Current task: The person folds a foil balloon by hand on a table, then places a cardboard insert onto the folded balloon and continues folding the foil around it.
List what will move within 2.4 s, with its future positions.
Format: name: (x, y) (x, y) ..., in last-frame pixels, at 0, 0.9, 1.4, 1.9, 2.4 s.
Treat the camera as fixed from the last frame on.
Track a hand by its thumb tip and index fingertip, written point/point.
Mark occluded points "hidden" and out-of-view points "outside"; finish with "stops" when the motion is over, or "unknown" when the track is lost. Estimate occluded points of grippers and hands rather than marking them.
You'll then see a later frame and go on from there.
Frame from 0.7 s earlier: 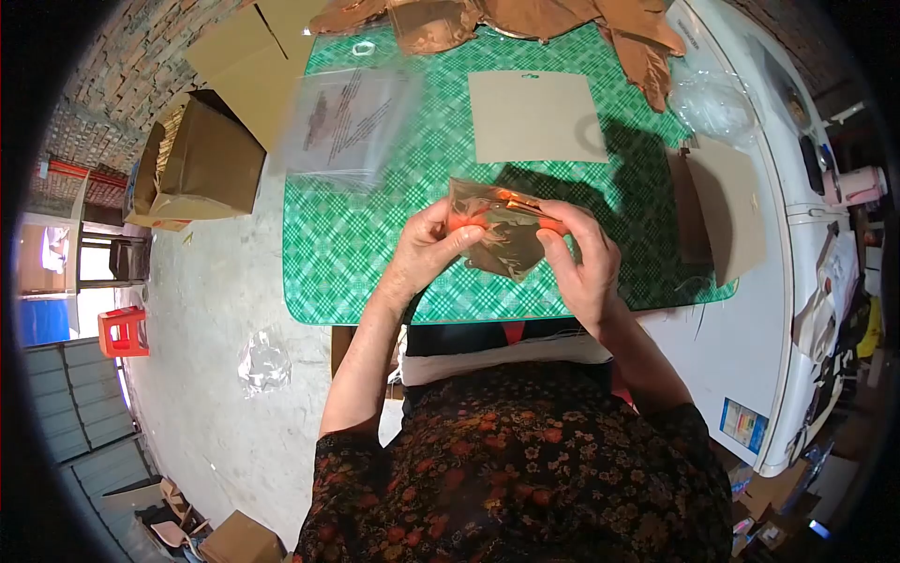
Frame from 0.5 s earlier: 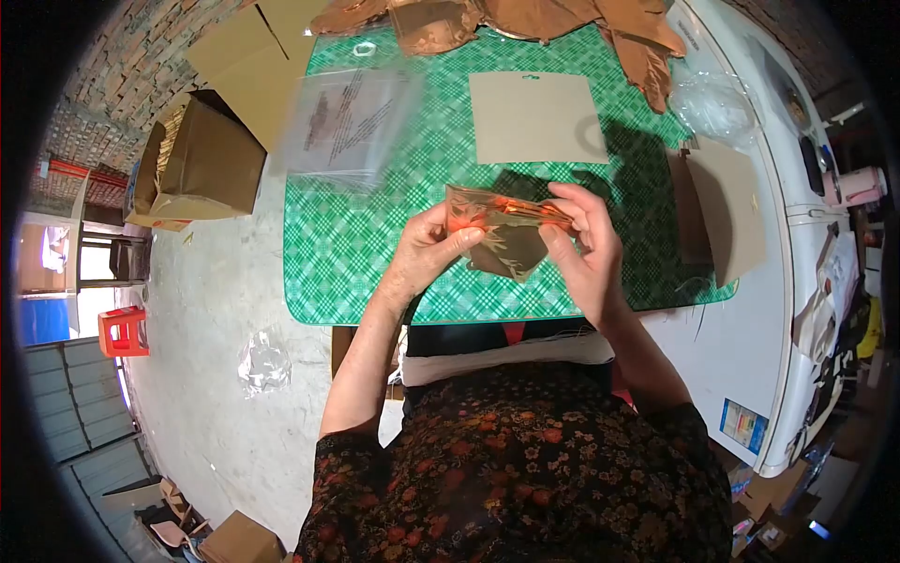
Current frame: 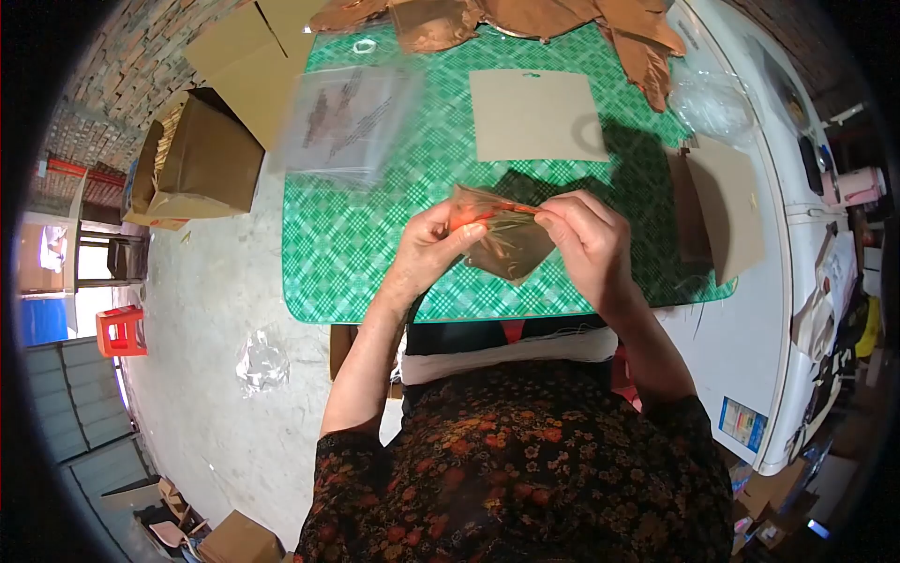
folded copper foil balloon: (506, 234) (475, 200) (471, 207) (479, 217) (482, 220)
left hand: (481, 228)/(487, 215) (447, 210)/(450, 187) (453, 215)/(457, 195) (460, 224)/(465, 207) (463, 222)/(469, 201)
right hand: (541, 219)/(542, 211) (517, 143)/(506, 131) (500, 182)/(504, 182) (517, 199)/(536, 199) (516, 201)/(527, 198)

